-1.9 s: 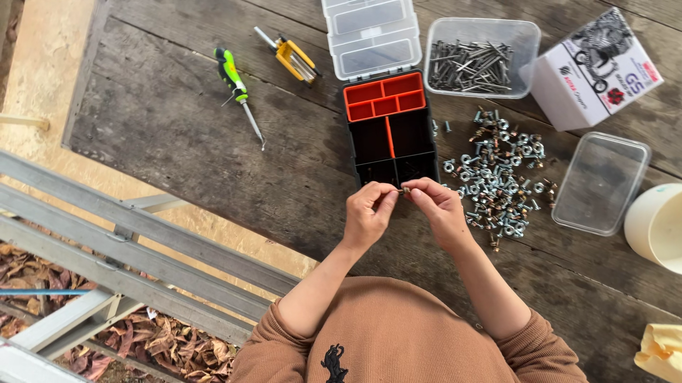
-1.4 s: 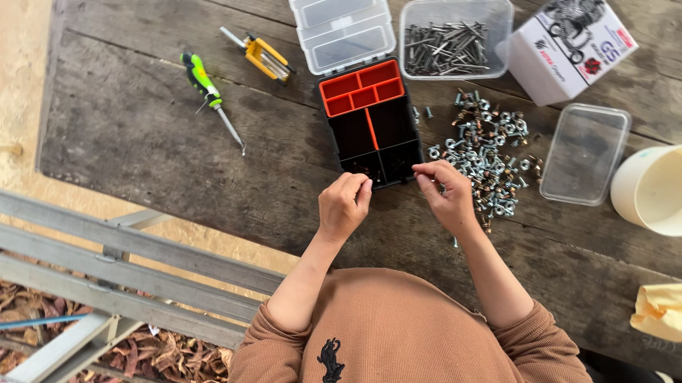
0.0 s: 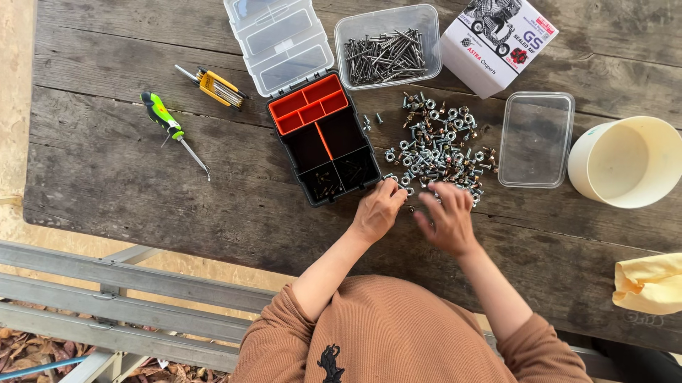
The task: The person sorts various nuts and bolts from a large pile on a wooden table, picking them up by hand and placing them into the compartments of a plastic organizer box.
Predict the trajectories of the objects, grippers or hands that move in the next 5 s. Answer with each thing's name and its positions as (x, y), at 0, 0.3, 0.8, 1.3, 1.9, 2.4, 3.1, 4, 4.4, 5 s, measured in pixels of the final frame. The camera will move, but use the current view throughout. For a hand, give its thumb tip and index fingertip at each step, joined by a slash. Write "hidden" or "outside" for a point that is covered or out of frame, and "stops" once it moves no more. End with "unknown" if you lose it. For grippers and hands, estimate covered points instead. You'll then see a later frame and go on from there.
small brass screw: (403, 199) (398, 198) (388, 196) (336, 195) (290, 193) hidden hidden hidden hidden hidden
small brass screw: hidden hidden hidden hidden hidden hidden hidden hidden (443, 178) (366, 184)
left hand: (402, 198)/(403, 194) (397, 199)/(397, 196) (384, 198)/(382, 196) (333, 202)/(331, 199) (286, 191)/(284, 191) (379, 210)/(378, 198) (419, 197)/(418, 178) (444, 174)/(446, 170) (441, 182)/(436, 176) (362, 200)/(359, 188)
right hand: (415, 211)/(422, 193) (417, 201)/(419, 175) (403, 189)/(403, 171) (340, 200)/(339, 193) (307, 193)/(302, 186) (406, 186)/(404, 179) (444, 188)/(444, 180) (456, 184)/(459, 175) (448, 184)/(451, 173) (377, 186)/(373, 180)

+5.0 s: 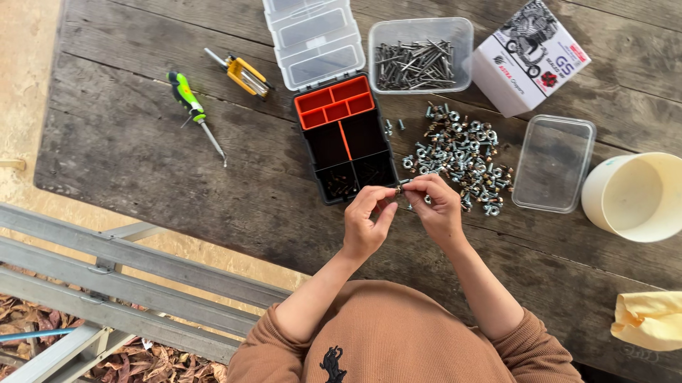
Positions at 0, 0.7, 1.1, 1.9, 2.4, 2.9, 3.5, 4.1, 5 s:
small brass screw: (400, 188) (330, 196) hidden hidden hidden hidden hidden hidden hidden
small brass screw: hidden hidden hidden hidden (480, 202) (436, 201) (348, 201) hidden hidden
left hand: (394, 204)/(394, 191) (328, 205)/(328, 191) (401, 228)/(406, 213) (471, 202)/(482, 196) (477, 201)/(474, 198) (433, 203)/(436, 199) (345, 206)/(342, 202) (340, 205)/(340, 200) (434, 232)/(436, 223)
right hand: (408, 192)/(406, 186) (356, 188)/(352, 183) (443, 195)/(440, 190) (482, 212)/(487, 204) (483, 206)/(486, 198) (439, 206)/(438, 197) (356, 204)/(353, 197) (366, 201)/(361, 196) (464, 186)/(470, 181)

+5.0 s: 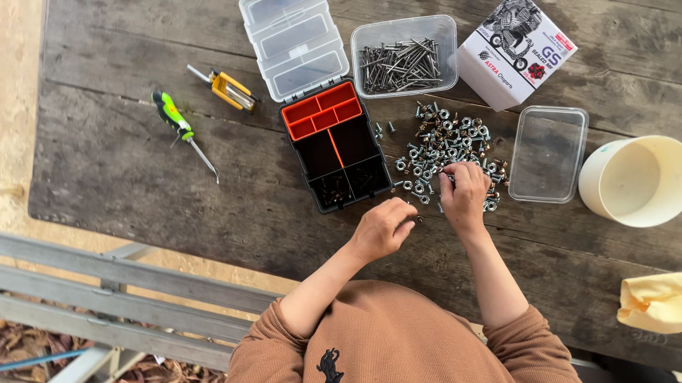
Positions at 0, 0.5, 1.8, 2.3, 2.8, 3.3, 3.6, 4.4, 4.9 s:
small brass screw: (448, 176) (378, 186) hidden hidden hidden hidden hidden hidden hidden
small brass screw: hidden hidden (395, 172) (406, 175) (432, 180) (439, 177) (435, 178) (318, 195) hidden
left hand: (412, 224)/(413, 214) (380, 224)/(370, 182) (358, 235)/(357, 206) (391, 229)/(391, 195) (435, 224)/(425, 174) (448, 222)/(431, 172) (444, 225)/(427, 173) (337, 233)/(310, 189) (336, 231)/(329, 197)
right hand: (442, 175)/(447, 170) (384, 188)/(386, 184) (395, 174)/(395, 167) (407, 180)/(410, 170) (434, 186)/(438, 175) (444, 185)/(451, 171) (443, 184)/(445, 173) (329, 197)/(327, 189) (344, 197)/(339, 191)

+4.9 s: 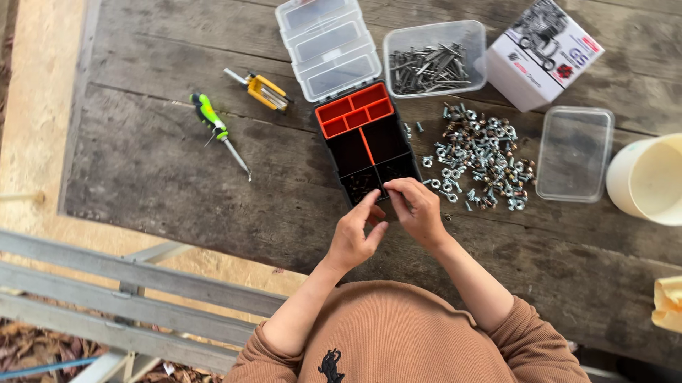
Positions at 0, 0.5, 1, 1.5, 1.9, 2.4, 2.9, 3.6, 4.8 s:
black and orange organizer box: (359, 127) (359, 127) (359, 127) (359, 127) (359, 127) (359, 127) (359, 127) (359, 127) (359, 142)
small brass screw: hidden hidden (512, 177) (495, 175) (488, 176) (482, 172) (417, 184) (347, 187) hidden
left hand: (385, 224)/(378, 190) (474, 212)/(480, 189) (493, 175)/(493, 177) (490, 179)/(486, 173) (488, 184)/(483, 173) (493, 203)/(480, 172) (433, 220)/(414, 183) (358, 216)/(340, 187) (351, 216)/(332, 188)
right hand: (392, 191)/(389, 184) (499, 181)/(500, 175) (520, 180)/(519, 173) (504, 176)/(504, 168) (494, 175)/(494, 171) (488, 174)/(487, 169) (428, 183)/(425, 179) (358, 187)/(354, 181) (417, 193)/(412, 183)

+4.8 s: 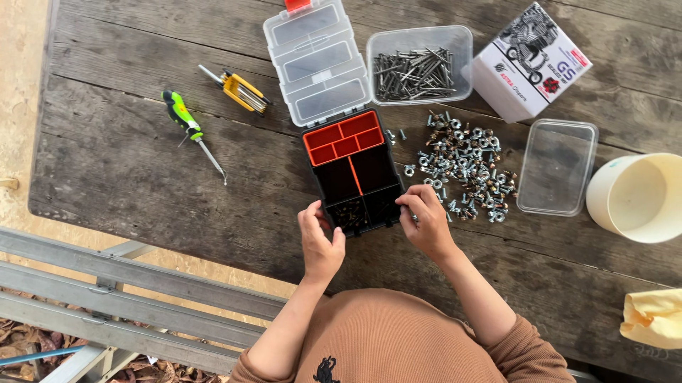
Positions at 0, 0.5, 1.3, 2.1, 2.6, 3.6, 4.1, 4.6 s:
small brass screw: hidden hidden hidden (439, 188) (364, 214) hidden hidden hidden
left hand: (338, 229)/(319, 202) (452, 219)/(453, 195) (496, 173)/(501, 149) (455, 232)/(436, 188) (379, 255)/(354, 212) (359, 253)/(336, 215) (445, 254)/(447, 227) (483, 213)/(486, 207)
right hand: (405, 209)/(400, 200) (500, 183)/(506, 165) (501, 159)/(506, 150) (450, 190)/(446, 184) (376, 217)/(373, 208) (365, 222)/(361, 213) (461, 214)/(461, 208) (495, 213)/(498, 205)

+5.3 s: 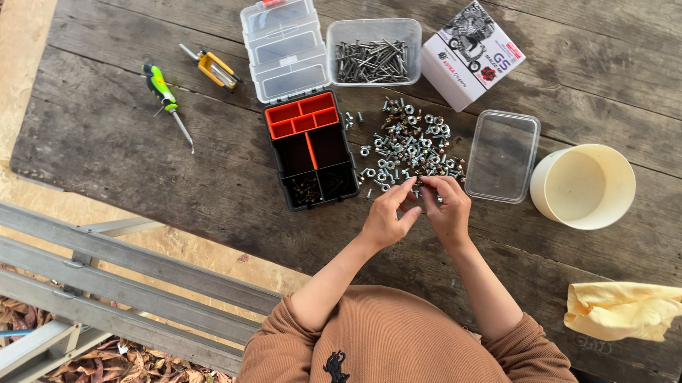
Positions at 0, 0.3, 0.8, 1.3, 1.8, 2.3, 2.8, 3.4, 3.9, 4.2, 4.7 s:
small brass screw: (419, 182) (383, 182) (281, 197) hidden hidden hidden hidden hidden hidden hidden hidden
small brass screw: hidden hidden hidden hidden (391, 205) (385, 199) (319, 205) (269, 194) hidden hidden hidden
small brass screw: hidden hidden hidden hidden hidden hidden (382, 225) (382, 225) (382, 225) (382, 225) (412, 205)
left hand: (417, 211)/(414, 178) (389, 224)/(374, 176) (299, 232)/(271, 194) (301, 229)/(295, 200) (376, 229)/(380, 205) (383, 205)/(385, 192) (317, 207)/(315, 205) (266, 195)/(264, 195) (290, 206)/(285, 202) (355, 233)/(357, 223) (406, 218)/(410, 201)
right hand: (422, 187)/(424, 177) (390, 189)/(391, 175) (292, 202)/(284, 189) (303, 194)/(297, 184) (392, 210)/(398, 201) (391, 203)/(392, 194) (326, 211)/(321, 201) (288, 200)/(284, 192) (310, 200)/(306, 195) (378, 223)/(382, 213) (414, 211)/(416, 200)

